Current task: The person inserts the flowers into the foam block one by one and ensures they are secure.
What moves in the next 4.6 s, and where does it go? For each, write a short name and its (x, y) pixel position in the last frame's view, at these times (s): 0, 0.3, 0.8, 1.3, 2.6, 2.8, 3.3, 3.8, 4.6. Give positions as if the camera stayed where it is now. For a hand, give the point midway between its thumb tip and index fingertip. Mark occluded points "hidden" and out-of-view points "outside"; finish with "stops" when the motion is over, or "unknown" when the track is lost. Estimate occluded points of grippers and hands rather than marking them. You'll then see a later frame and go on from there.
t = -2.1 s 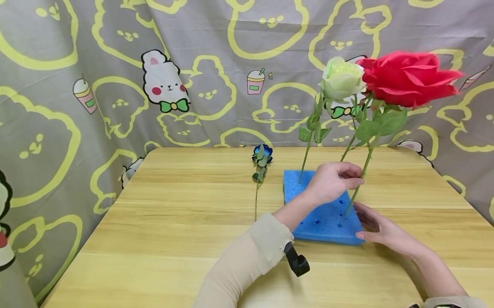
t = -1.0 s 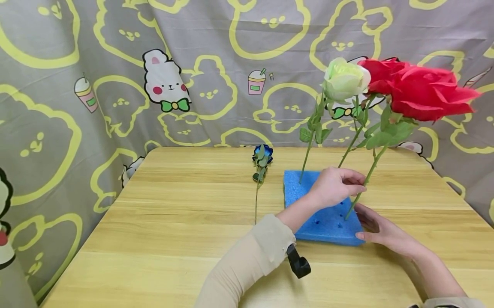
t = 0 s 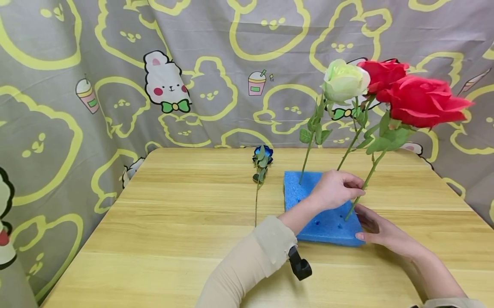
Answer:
left hand: (368, 191) (368, 192) (366, 193) (366, 194) (354, 198) (332, 193) (280, 185) (258, 191) (258, 195)

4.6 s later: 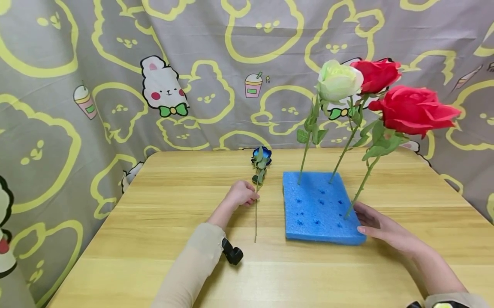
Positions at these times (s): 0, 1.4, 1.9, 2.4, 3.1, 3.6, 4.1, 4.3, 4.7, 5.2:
blue rose: (259, 175) (264, 176) (255, 161) (258, 143) (282, 130) (311, 131) (317, 136) (319, 138) (319, 137) (314, 138)
left hand: (257, 196) (258, 202) (254, 194) (258, 182) (281, 177) (304, 177) (311, 176) (312, 178) (310, 178) (307, 179)

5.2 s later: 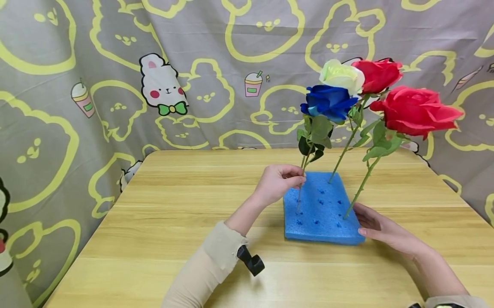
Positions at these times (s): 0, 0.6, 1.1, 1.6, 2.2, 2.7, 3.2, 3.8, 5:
blue rose: (315, 138) (314, 146) (319, 147) (319, 146) (321, 148) (321, 149) (320, 153) (323, 154) (327, 156)
left hand: (308, 179) (306, 185) (307, 186) (306, 187) (307, 190) (307, 191) (308, 193) (306, 195) (310, 192)

